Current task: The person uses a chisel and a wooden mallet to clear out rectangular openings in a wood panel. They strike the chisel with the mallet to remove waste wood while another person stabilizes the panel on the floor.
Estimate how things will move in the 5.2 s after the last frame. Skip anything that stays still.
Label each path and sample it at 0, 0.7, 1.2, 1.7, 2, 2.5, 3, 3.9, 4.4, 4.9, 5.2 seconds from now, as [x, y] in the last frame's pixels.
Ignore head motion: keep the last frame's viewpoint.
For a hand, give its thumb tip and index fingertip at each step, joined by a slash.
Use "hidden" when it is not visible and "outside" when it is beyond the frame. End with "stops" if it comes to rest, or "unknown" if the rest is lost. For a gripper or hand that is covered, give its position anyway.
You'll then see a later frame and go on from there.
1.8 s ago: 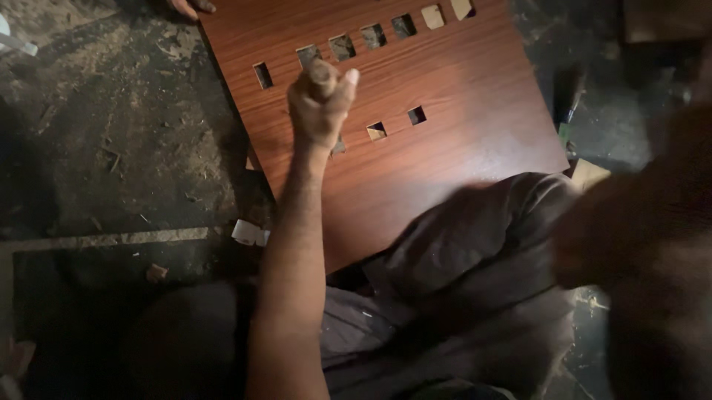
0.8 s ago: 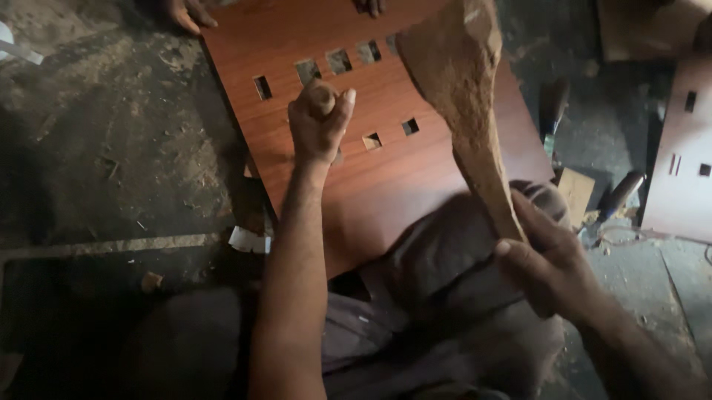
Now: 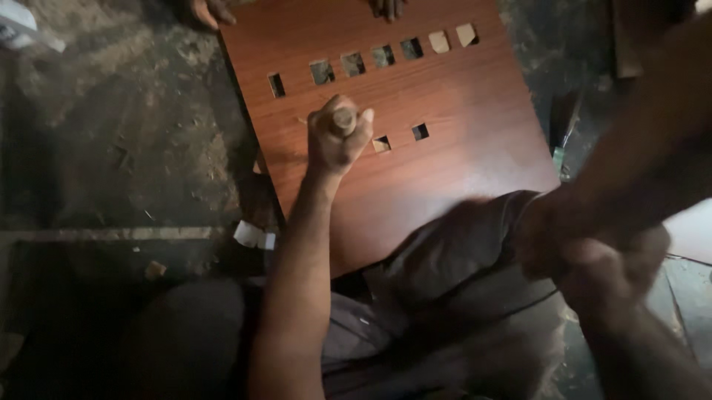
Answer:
wood-handled chisel with blue collar: [343, 122] [338, 118] [356, 116] [337, 96] [325, 83] [319, 123] [326, 108] [335, 113] [319, 109] [335, 111] [353, 104]
wooden mallet: [634, 150] [427, 137] [486, 124] [402, 124] [455, 135] [463, 143] [687, 211] [623, 126] [425, 121] [461, 118] [665, 182]
left hand: [372, 110]/[356, 125] [355, 106]/[351, 111] [377, 103]/[361, 116] [389, 130]/[375, 122] [349, 86]/[328, 85] [331, 97]/[328, 113] [353, 94]/[345, 112] [357, 102]/[346, 117] [342, 85]/[333, 100] [357, 97]/[348, 114] [378, 96]/[364, 113]
right hand: [538, 235]/[540, 182] [468, 234]/[483, 182] [501, 253]/[499, 208] [454, 217]/[474, 168] [481, 242]/[495, 199] [486, 252]/[493, 207] [583, 222]/[584, 169] [498, 158]/[507, 118] [466, 235]/[480, 180] [495, 240]/[500, 187] [606, 250]/[584, 232]

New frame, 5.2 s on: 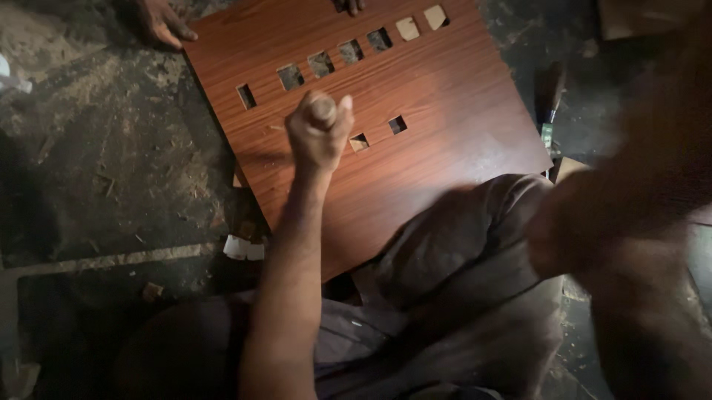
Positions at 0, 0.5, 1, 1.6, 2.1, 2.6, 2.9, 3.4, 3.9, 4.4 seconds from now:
wood-handled chisel with blue collar: [322, 113] [304, 107] [283, 99] [307, 93] [300, 97] [312, 129] [293, 109] [314, 105] [295, 101] [295, 100]
wooden mallet: [640, 167] [390, 126] [455, 174] [472, 154] [524, 126] [343, 107] [412, 119] [450, 130] [617, 140] [638, 173]
left hand: [346, 101]/[334, 120] [355, 105]/[343, 109] [308, 71]/[291, 73] [340, 83]/[315, 69] [331, 85]/[308, 80] [339, 104]/[321, 97] [326, 95]/[312, 104] [341, 91]/[325, 98] [324, 86]/[309, 96] [326, 85]/[311, 96]
right hand: [584, 244]/[562, 225] [443, 233]/[461, 175] [476, 268]/[479, 225] [490, 269]/[497, 213] [517, 272]/[509, 227] [406, 196]/[423, 140] [448, 228]/[456, 181] [477, 236]/[480, 187] [583, 246]/[566, 220] [439, 205]/[454, 146]

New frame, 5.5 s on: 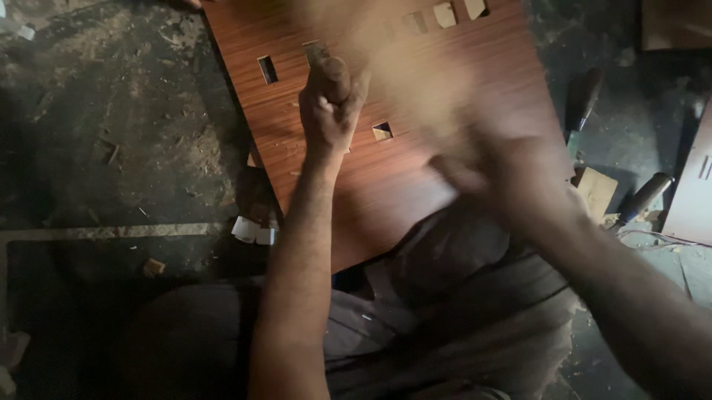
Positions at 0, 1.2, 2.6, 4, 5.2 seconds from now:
wood-handled chisel with blue collar: [335, 84] [430, 159] [486, 144] [361, 119] [467, 135]
wooden mallet: [412, 83] [424, 286] stops
red-brown wood panel with cutouts: [387, 111] [387, 111] [392, 108] [376, 110] [411, 131]
left hand: [363, 81]/[353, 81] [388, 164]/[372, 156] [310, 171]/[276, 172] [272, 153]/[267, 172] [330, 168]/[306, 150]
right hand: [434, 176]/[453, 116] [416, 199]/[411, 191] [448, 143]/[440, 138] [341, 138]/[341, 136] [429, 146]/[424, 148]

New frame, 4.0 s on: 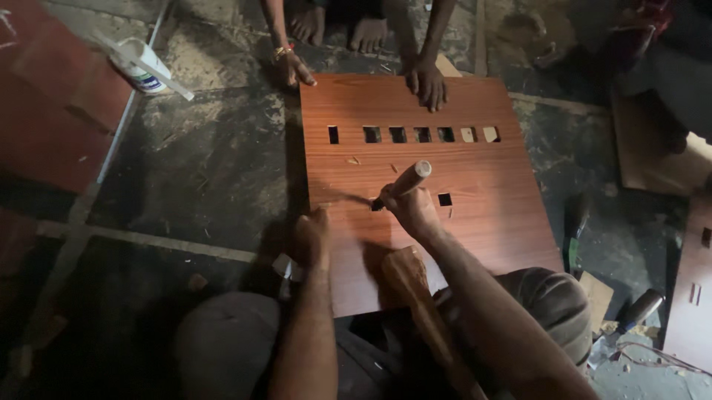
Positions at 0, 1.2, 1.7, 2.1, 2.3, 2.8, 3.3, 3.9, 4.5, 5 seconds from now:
wood-handled chisel with blue collar: [403, 186] [482, 212] [409, 170] [392, 156] [406, 174] [401, 171] [402, 172] [399, 178] [396, 159] [390, 178]
wooden mallet: [426, 311] [426, 311] [426, 311] [439, 305] [435, 308] [437, 303] [434, 305] [581, 204] [487, 205] [518, 223]
red-brown wood panel with cutouts: [416, 180] [437, 193] stops
left hand: [322, 206]/[313, 222] [368, 223]/[352, 206] [427, 152]/[415, 158] [410, 142]/[396, 151] [426, 169]/[410, 180] [428, 167]/[410, 175] [427, 170]/[409, 180] [420, 174]/[406, 184] [405, 154]/[395, 147] [407, 162]/[394, 174]
right hand: [385, 196]/[385, 196] [452, 215]/[447, 218] [429, 258]/[437, 229] [449, 368]/[456, 316] [445, 363]/[454, 318] [446, 360]/[452, 313] [446, 363]/[452, 315] [520, 265]/[535, 241] [483, 296]/[510, 239] [506, 313]/[538, 253]

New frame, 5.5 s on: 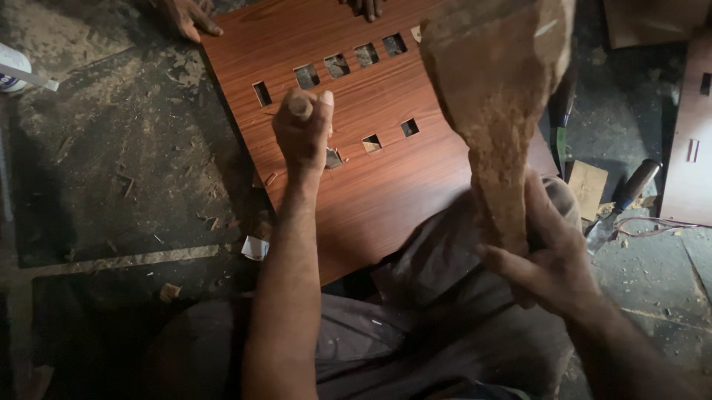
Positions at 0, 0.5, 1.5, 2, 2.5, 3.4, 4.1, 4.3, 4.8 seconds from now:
wood-handled chisel with blue collar: [305, 116] [306, 122] [307, 136] [306, 120] [305, 102] [303, 117] [310, 107] [329, 107] [319, 105]
wooden mallet: [498, 133] [369, 112] [441, 136] [361, 125] [442, 156] [444, 145] [436, 131] [429, 134] [435, 135]
left hand: [326, 95]/[321, 115] [361, 112]/[342, 115] [312, 104]/[311, 120] [314, 119]/[320, 114] [338, 97]/[308, 76] [323, 93]/[315, 107] [337, 93]/[326, 102] [353, 101]/[340, 87] [349, 92]/[336, 104]
right hand: [475, 250]/[500, 169] [428, 197]/[431, 127] [459, 250]/[483, 167] [415, 201]/[413, 130] [453, 240]/[472, 171] [456, 247]/[482, 168] [458, 252]/[487, 162] stops

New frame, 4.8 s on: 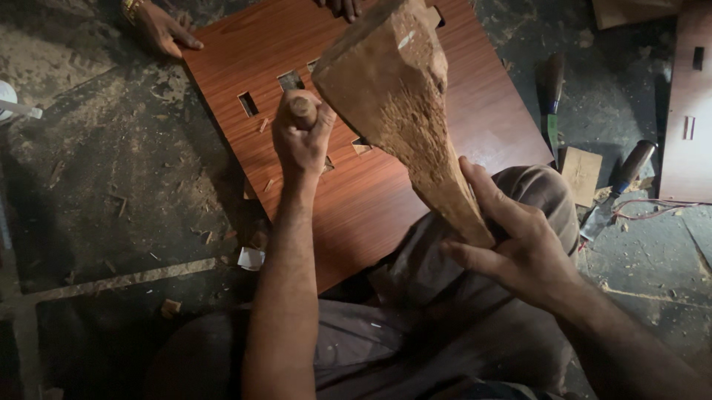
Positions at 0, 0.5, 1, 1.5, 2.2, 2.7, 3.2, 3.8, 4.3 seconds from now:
wood-handled chisel with blue collar: [303, 113] [308, 120] [287, 127] [285, 124] [289, 121] [292, 119] [282, 124] [269, 132] [389, 180]
wooden mallet: [417, 139] [465, 108] [343, 107] [394, 96] [322, 119] [377, 97] [330, 119] [425, 255] [389, 282]
left hand: [332, 98]/[320, 111] [336, 105]/[322, 116] [308, 108]/[297, 127] [305, 98]/[295, 113] [333, 118]/[318, 117] [316, 104]/[307, 114] [287, 127]/[294, 108] [269, 84]/[270, 104] [354, 165]/[352, 154]
right hand: [449, 256]/[473, 161] [446, 221]/[475, 165] [402, 204]/[404, 132] [414, 202]/[447, 108] [395, 177]/[382, 118] [411, 201]/[434, 110] [402, 192]/[386, 138] [442, 289]/[421, 258] [379, 228]/[375, 224]

